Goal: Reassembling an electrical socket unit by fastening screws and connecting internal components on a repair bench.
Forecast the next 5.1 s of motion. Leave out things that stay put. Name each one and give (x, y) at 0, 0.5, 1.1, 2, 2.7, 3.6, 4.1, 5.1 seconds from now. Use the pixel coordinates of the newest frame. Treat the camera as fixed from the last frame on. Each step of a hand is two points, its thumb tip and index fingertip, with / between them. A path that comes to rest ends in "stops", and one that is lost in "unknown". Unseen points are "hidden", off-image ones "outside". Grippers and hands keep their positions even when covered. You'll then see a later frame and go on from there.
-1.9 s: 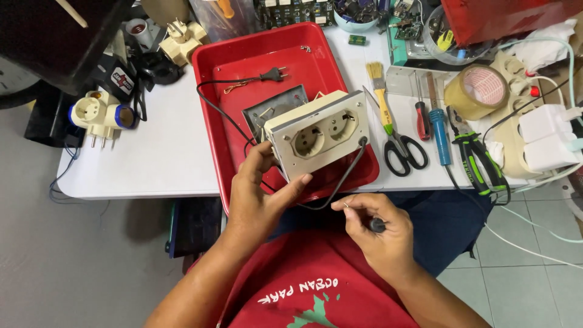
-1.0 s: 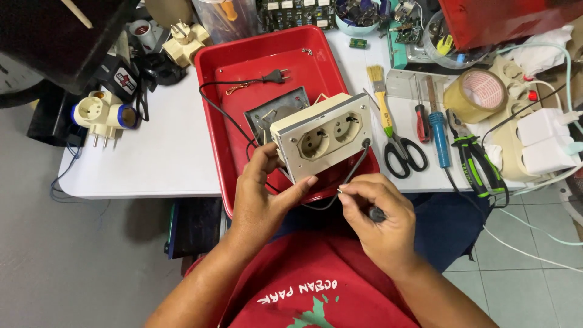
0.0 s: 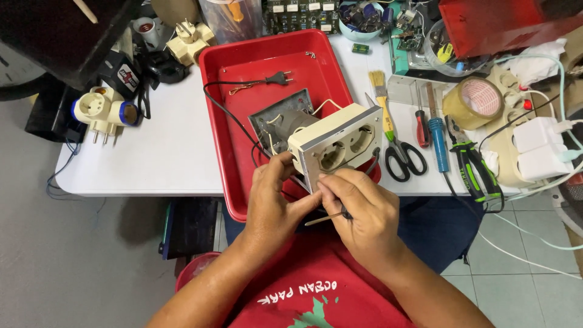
long screwdriver with red and black handle: (344, 213) (339, 214) (340, 219) (345, 214) (345, 229) (353, 224) (350, 226) (340, 222)
left hand: (325, 195)/(299, 158) (326, 198)/(302, 159) (328, 204)/(304, 162) (327, 198)/(307, 166) (335, 204)/(309, 167) (336, 204)/(310, 166) (337, 202)/(311, 168) (337, 208)/(308, 168)
right hand: (322, 180)/(318, 176) (322, 181)/(322, 181) (323, 186)/(324, 187) (322, 194)/(332, 196) (335, 198)/(335, 195) (333, 197)/(337, 194) (335, 196)/(336, 193) (332, 195)/(336, 199)

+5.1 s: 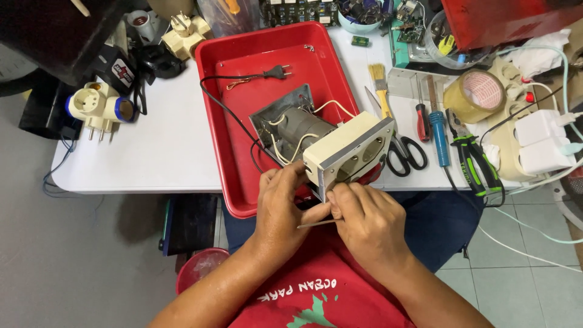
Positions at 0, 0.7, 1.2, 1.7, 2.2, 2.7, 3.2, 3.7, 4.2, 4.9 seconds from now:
long screwdriver with red and black handle: (341, 220) (359, 215) (356, 221) (355, 223) (350, 225) (351, 224) (350, 224) (340, 225) (378, 215) (407, 254)
right hand: (332, 191)/(337, 195) (327, 193)/(342, 188) (336, 193)/(336, 187) (336, 196)/(337, 189) (336, 197)/(338, 188) (338, 197)/(340, 191) (338, 199)/(339, 190) (339, 194)/(339, 190) (361, 216)/(369, 189) (406, 268)/(411, 244)

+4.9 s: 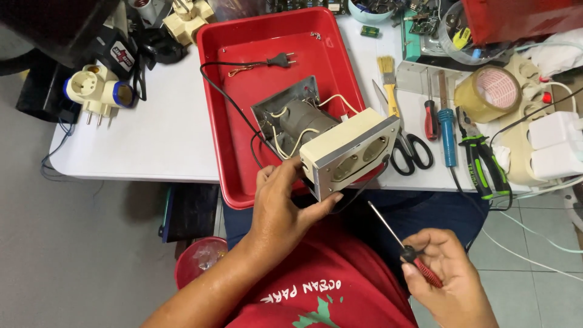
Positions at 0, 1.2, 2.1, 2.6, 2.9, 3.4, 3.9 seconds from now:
long screwdriver with red and black handle: (408, 253) (392, 239) (383, 254) (386, 249) (383, 251) (379, 251) (378, 254)
small silver screw: hidden (336, 194) (340, 209) stops
left hand: (338, 200)/(310, 161) (340, 204)/(311, 162) (338, 209)/(316, 178) stops
right hand: (406, 268)/(413, 243) (399, 242)/(399, 227) (386, 269)/(391, 257) (391, 255)/(397, 244) (387, 267)/(388, 253) (381, 259)/(387, 256) (385, 261)/(378, 273)

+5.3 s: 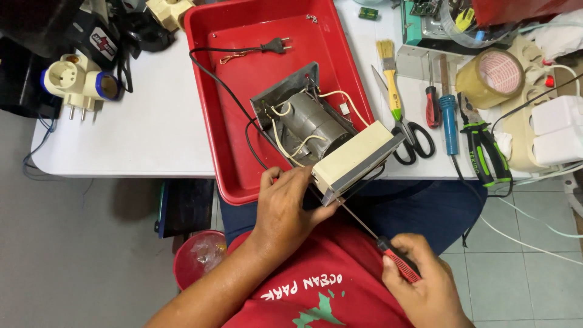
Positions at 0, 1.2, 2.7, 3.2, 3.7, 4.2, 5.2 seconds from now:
right hand: (385, 263)/(393, 247) (380, 254)/(383, 234) (396, 253)/(379, 252) (388, 260)/(389, 243) (381, 255)/(388, 241) (383, 267)/(384, 256) (388, 267)/(390, 256)

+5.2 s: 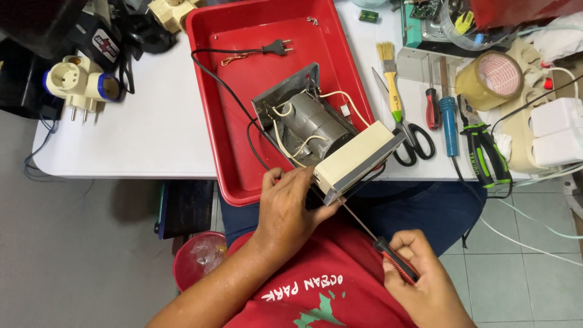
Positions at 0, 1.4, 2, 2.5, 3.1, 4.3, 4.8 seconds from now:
right hand: (388, 267)/(390, 257) (393, 256)/(400, 244) (394, 257)/(379, 257) (381, 258)/(392, 247) (383, 265)/(377, 253) (384, 270)/(395, 247) (387, 256)/(394, 245)

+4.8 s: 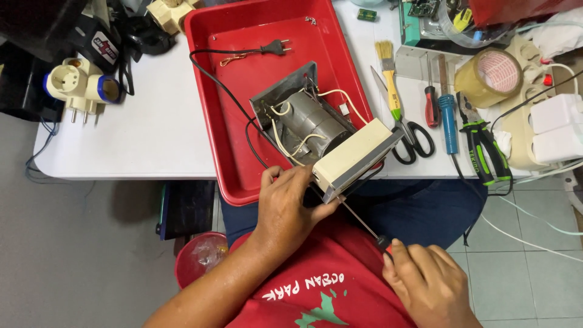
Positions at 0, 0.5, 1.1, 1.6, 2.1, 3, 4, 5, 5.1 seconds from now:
long screwdriver with red and black handle: (383, 242) (381, 242) (382, 241) (398, 250) (433, 231) (478, 216) (421, 153) (399, 156) (397, 160)
left hand: (341, 199)/(317, 172) (340, 199)/(316, 172) (341, 198)/(318, 171) (343, 202)/(318, 167) (342, 200)/(316, 167) (196, 45)/(201, 33) (163, 51)/(169, 74) (258, 164)/(260, 170) (256, 166)/(259, 170)
right hand: (385, 255)/(393, 244) (389, 264)/(390, 250) (392, 261)/(392, 255) (409, 270)/(407, 254) (447, 249)/(428, 231) (448, 204)/(446, 221) (388, 159)/(384, 129) (370, 161)/(364, 132) (365, 182)/(367, 135)

